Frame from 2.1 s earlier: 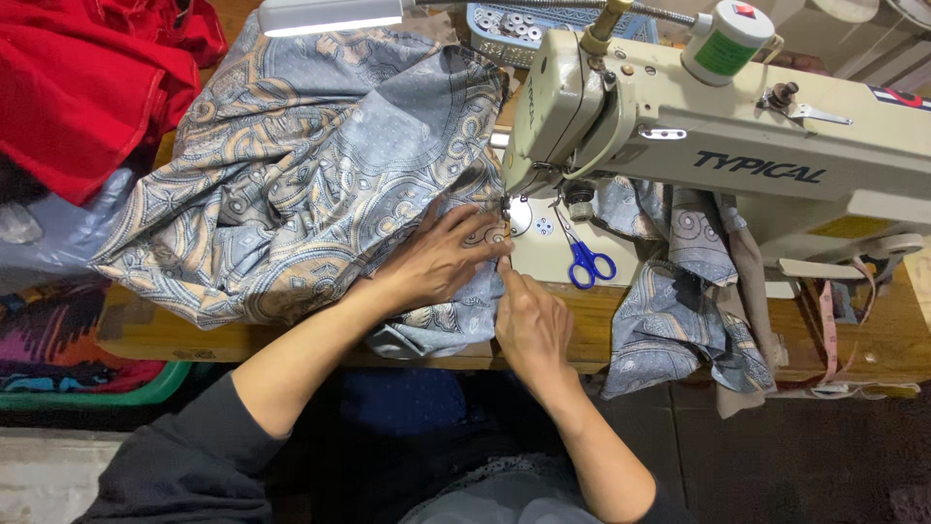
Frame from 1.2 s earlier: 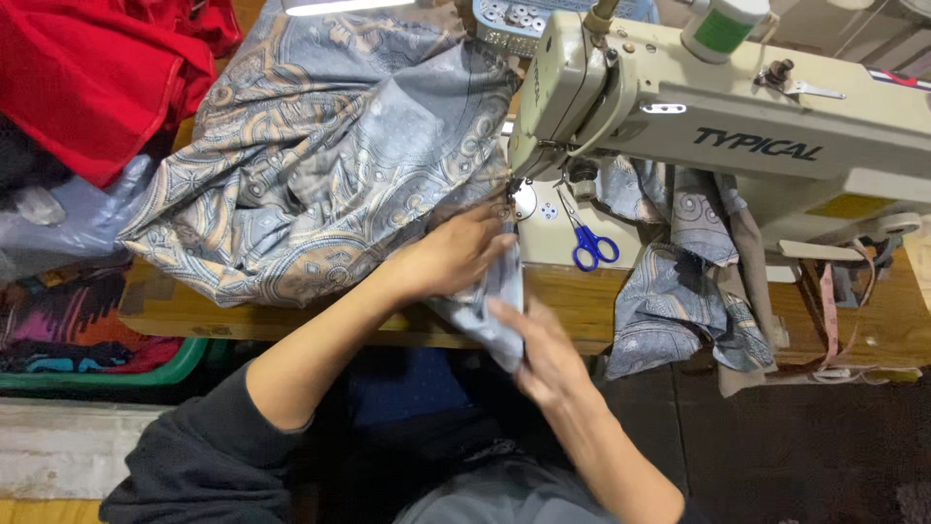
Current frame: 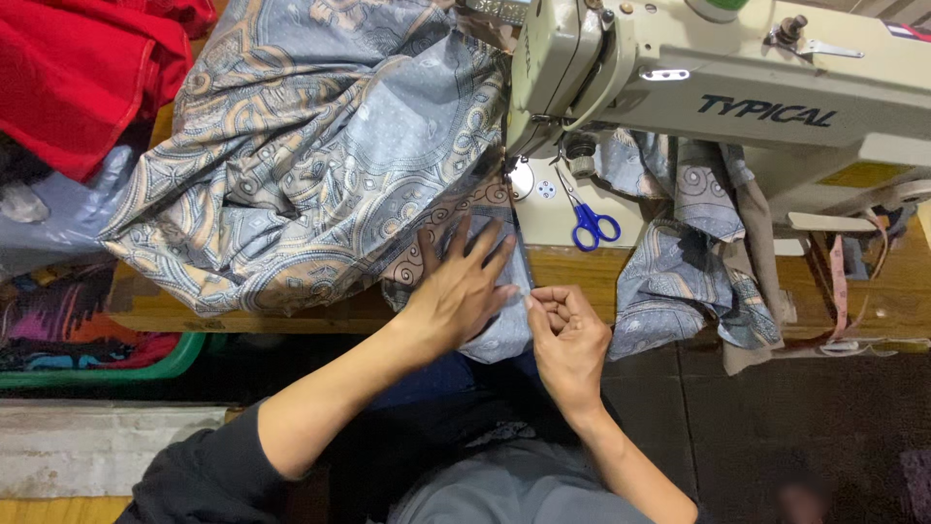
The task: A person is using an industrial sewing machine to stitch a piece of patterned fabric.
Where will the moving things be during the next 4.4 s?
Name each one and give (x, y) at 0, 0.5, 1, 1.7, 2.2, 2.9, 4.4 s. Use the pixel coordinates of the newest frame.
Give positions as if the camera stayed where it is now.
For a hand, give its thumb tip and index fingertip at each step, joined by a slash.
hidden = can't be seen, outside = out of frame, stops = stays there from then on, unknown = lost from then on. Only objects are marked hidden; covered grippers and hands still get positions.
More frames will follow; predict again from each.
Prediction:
left hand: (517, 285)/(512, 239) (513, 296)/(515, 243) (501, 291)/(517, 239) (491, 290)/(509, 239) (491, 283)/(508, 232) (482, 266)/(505, 251) (492, 246)/(512, 228)
right hand: (531, 300)/(536, 295) (534, 303)/(540, 286) (515, 323)/(507, 305) (513, 322)/(506, 300) (512, 314)/(506, 290) (512, 298)/(502, 280) (516, 266)/(504, 244)

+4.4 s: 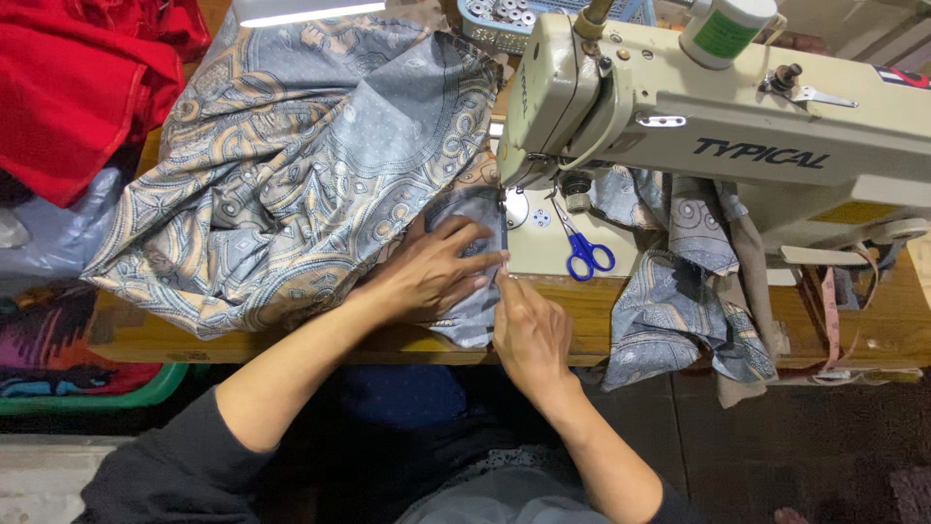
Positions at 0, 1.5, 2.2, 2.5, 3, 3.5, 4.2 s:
large blue-grey paisley fabric: (324, 180) (320, 177) (322, 187) (321, 187) (307, 204) (328, 211) (320, 217)
left hand: (485, 281)/(505, 261) (475, 258)/(504, 230) (466, 251)/(487, 238) (473, 240)/(479, 211) (416, 196)/(409, 160) (504, 288)/(506, 257) (492, 302)/(505, 262)
right hand: (509, 299)/(497, 276) (508, 271)/(494, 240) (462, 315)/(465, 301) (499, 346)/(488, 371) (489, 408)/(477, 409) (522, 330)/(539, 297) (519, 337)/(530, 323)

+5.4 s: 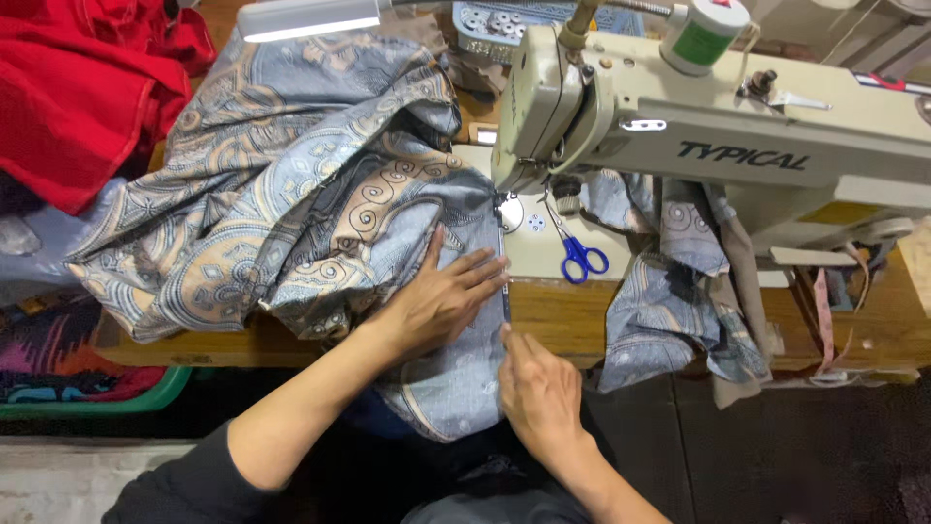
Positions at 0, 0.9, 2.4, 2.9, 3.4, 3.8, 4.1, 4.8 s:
large blue-grey paisley fabric: (316, 213) (315, 210) (316, 203) (315, 200) (314, 196) (312, 191) stops
left hand: (480, 300)/(505, 278) (485, 294)/(505, 265) (480, 288)/(509, 265) (480, 282)/(504, 245) (481, 269)/(501, 249) (476, 259)/(497, 236) (476, 249)/(496, 227) (478, 271)/(485, 251)
right hand: (510, 359)/(503, 328) (507, 342)/(502, 307) (504, 311)/(498, 302) (507, 300)/(495, 272) (506, 296)/(496, 258) (507, 285)/(496, 246) (508, 277)/(494, 244) (495, 320)/(484, 315)

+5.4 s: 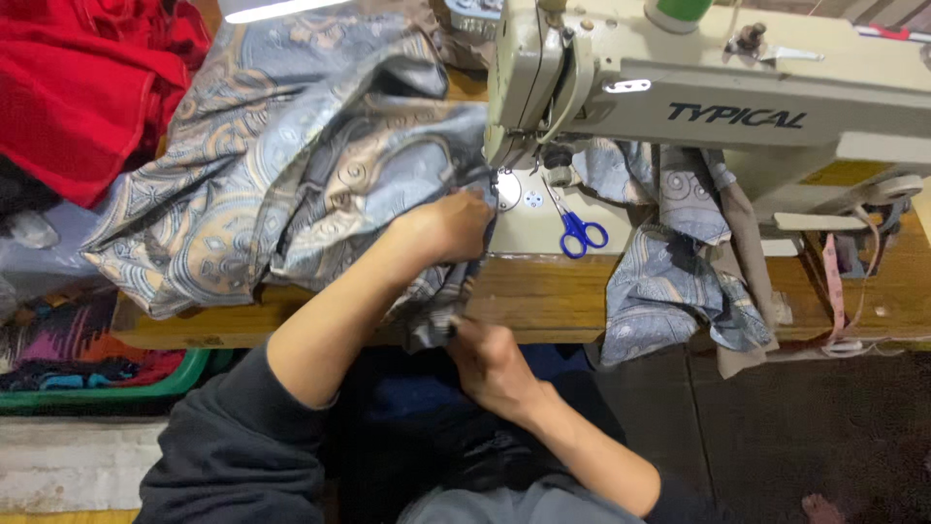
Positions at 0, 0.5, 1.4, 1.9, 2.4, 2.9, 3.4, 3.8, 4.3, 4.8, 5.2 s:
large blue-grey paisley fabric: (316, 175) (315, 193) (310, 198) (305, 197) (306, 199) (302, 190) (302, 187) (302, 189) (304, 185) stops
left hand: (468, 228)/(474, 233) (480, 261)/(487, 210) (486, 271)/(494, 230) (485, 274)/(496, 236) (483, 274)/(502, 244) (473, 272)/(500, 240) (473, 267)/(495, 241) (472, 264)/(494, 238) (473, 254)/(496, 227) (482, 263)/(494, 224) (485, 273)/(500, 230)
right hand: (447, 335)/(442, 345) (512, 357)/(511, 346) (508, 290)/(519, 257) (518, 290)/(524, 261) (517, 303)/(510, 287) (502, 319)/(492, 299) (504, 312)/(490, 289) (501, 310)/(492, 281) (501, 297)/(490, 275) (500, 288)/(489, 267) (500, 287)/(490, 273)

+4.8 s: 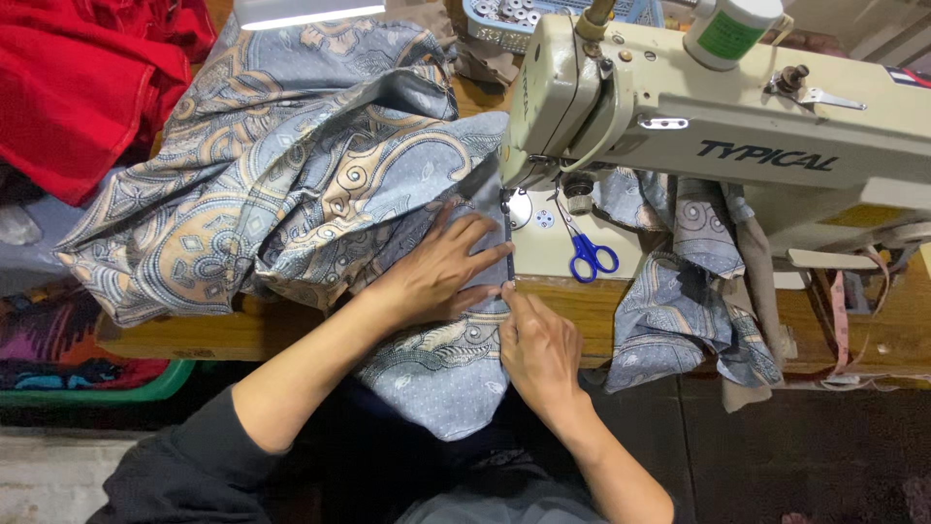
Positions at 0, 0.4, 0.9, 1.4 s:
right hand: (513, 317)/(502, 294) (512, 316)/(502, 300) (513, 308)/(500, 278) (514, 298)/(500, 267)

